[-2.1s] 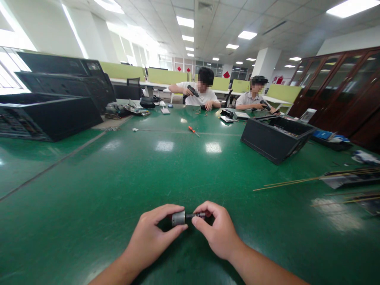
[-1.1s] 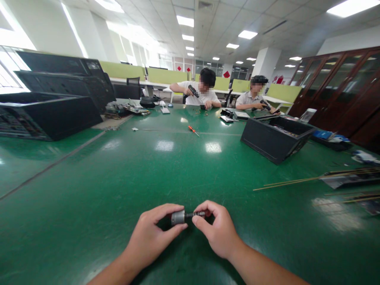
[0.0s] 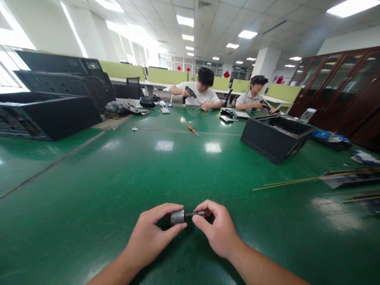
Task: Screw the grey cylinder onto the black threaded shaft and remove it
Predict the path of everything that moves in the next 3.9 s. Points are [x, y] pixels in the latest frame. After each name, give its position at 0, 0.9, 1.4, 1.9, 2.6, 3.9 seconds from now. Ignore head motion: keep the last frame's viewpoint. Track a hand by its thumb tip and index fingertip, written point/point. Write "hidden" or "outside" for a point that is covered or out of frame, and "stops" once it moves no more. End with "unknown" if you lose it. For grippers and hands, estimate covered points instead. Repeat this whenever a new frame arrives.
grey cylinder with black shaft: [179, 217] [178, 216] [177, 215] [176, 215] [176, 215] [173, 211]
left hand: [183, 223]/[183, 210] [182, 221]/[182, 208] [181, 221]/[181, 209] [181, 219]/[180, 207] [181, 219]/[179, 208] [179, 216]/[177, 205]
right hand: [196, 218]/[194, 218] [197, 216]/[196, 215] [196, 215]/[196, 214] [197, 214]/[196, 213] [197, 214]/[196, 213] [204, 198]/[201, 213]

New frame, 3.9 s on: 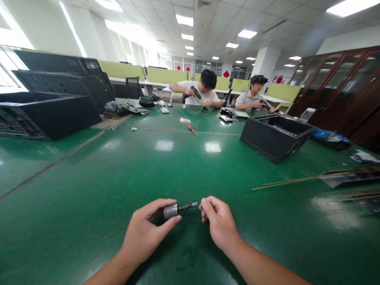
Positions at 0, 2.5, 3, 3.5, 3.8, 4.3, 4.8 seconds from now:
right hand: [203, 198]/[200, 213] [203, 195]/[199, 205] [202, 197]/[199, 205] [201, 210]/[199, 201] [198, 221]/[194, 202] [193, 225]/[189, 214] [191, 223]/[189, 217]

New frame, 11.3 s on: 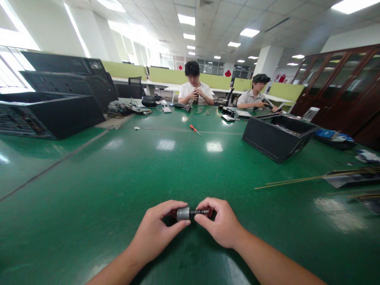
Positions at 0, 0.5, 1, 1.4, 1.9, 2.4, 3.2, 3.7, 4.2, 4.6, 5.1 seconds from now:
right hand: [197, 218]/[197, 215] [197, 218]/[196, 215] [198, 216]/[197, 214] [198, 217]/[197, 214] [198, 216]/[198, 214] [199, 216]/[198, 213] [200, 215]/[199, 213] [200, 214]/[199, 212] [200, 213]/[200, 212] [201, 212]/[201, 212] [202, 210]/[202, 210]

